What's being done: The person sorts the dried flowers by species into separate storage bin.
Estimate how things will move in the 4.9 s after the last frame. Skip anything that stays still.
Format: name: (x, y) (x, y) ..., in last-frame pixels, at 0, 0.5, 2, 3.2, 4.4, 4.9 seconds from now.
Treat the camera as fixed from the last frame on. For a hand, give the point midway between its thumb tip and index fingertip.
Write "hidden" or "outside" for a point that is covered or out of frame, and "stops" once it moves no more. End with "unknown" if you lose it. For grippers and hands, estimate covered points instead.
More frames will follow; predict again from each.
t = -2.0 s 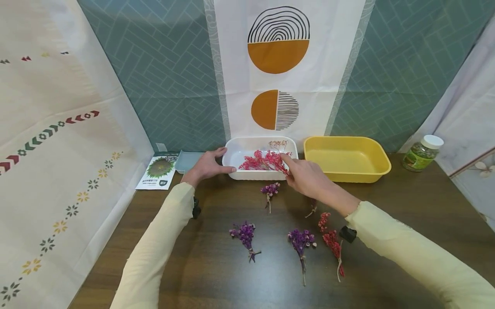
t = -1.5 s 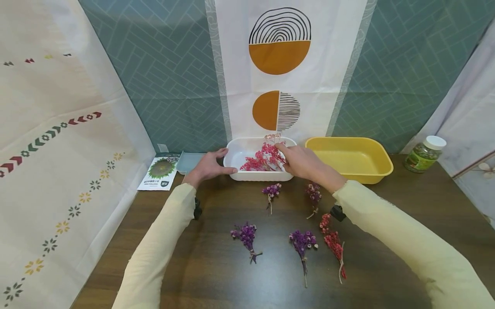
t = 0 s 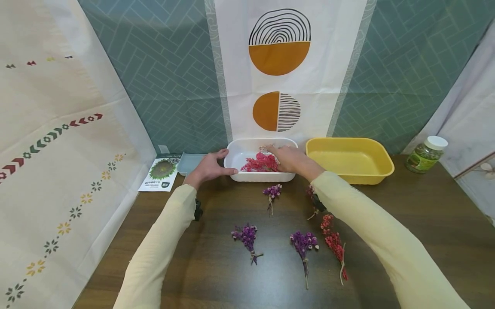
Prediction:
right hand: (269, 158) (280, 152) (346, 220) (339, 248) stops

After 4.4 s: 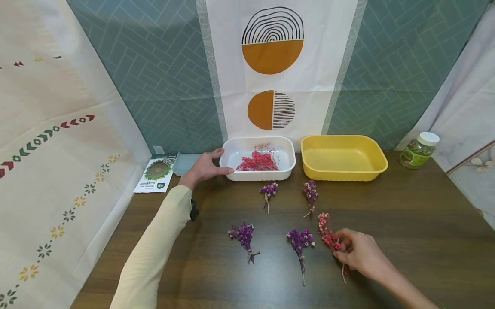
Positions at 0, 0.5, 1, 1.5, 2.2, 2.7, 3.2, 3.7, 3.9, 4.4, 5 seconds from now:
red dried flower bunch: (330, 239) (333, 236) (334, 230) (331, 221) (320, 204) (310, 192) (301, 174) (290, 156) (287, 152) (281, 147) (261, 149)
right hand: (331, 248) (334, 246) (335, 237) (332, 229) (322, 210) (311, 197) (301, 177) (292, 161) (288, 156) (281, 149) (263, 151)

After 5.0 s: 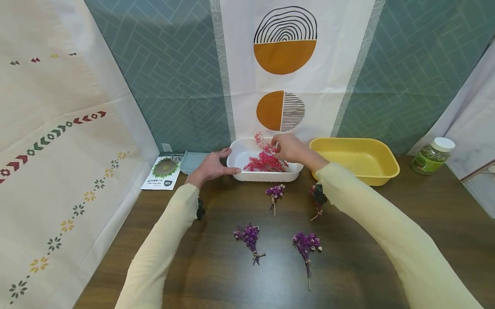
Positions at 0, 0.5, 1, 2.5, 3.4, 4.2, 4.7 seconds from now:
red dried flower bunch: (269, 149) (257, 158) (260, 161) hidden hidden hidden hidden
right hand: (271, 152) (258, 157) (258, 156) (367, 157) (390, 164) (384, 163) (384, 163)

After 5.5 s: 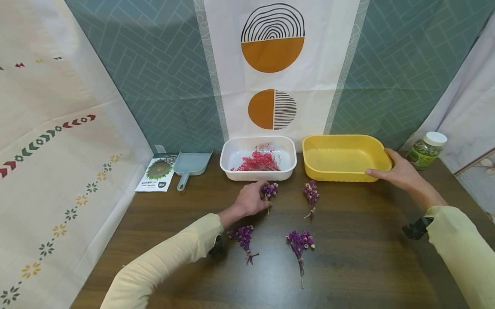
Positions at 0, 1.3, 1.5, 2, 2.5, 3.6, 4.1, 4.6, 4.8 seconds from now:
small purple dried flower bunch: (269, 192) (271, 194) (274, 193) (291, 180) (308, 165) (332, 146) (334, 147) (330, 160) (330, 160)
left hand: (268, 194) (266, 197) (270, 196) (287, 183) (304, 168) (326, 148) stops

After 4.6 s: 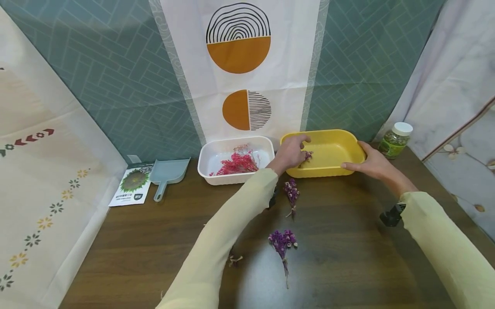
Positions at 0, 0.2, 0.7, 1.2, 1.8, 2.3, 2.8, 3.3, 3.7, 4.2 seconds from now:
purple and cream dried flower bunch: (292, 192) (292, 192) (292, 192) (294, 191) (311, 196) (313, 196) (314, 195) (315, 191) (319, 171) (324, 150)
left hand: (305, 147) (303, 147) (289, 181) (292, 194) (306, 195) (310, 198) (309, 198) (310, 194) (314, 174) (319, 151)

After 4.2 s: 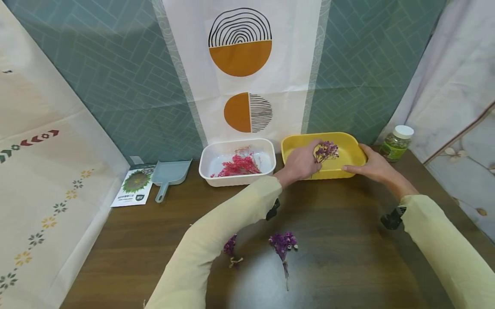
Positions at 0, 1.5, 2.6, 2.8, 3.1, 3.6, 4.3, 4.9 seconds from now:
left hand: (320, 154) (321, 148) (299, 156) (290, 161) (281, 172) (264, 188) (231, 221) (225, 234)

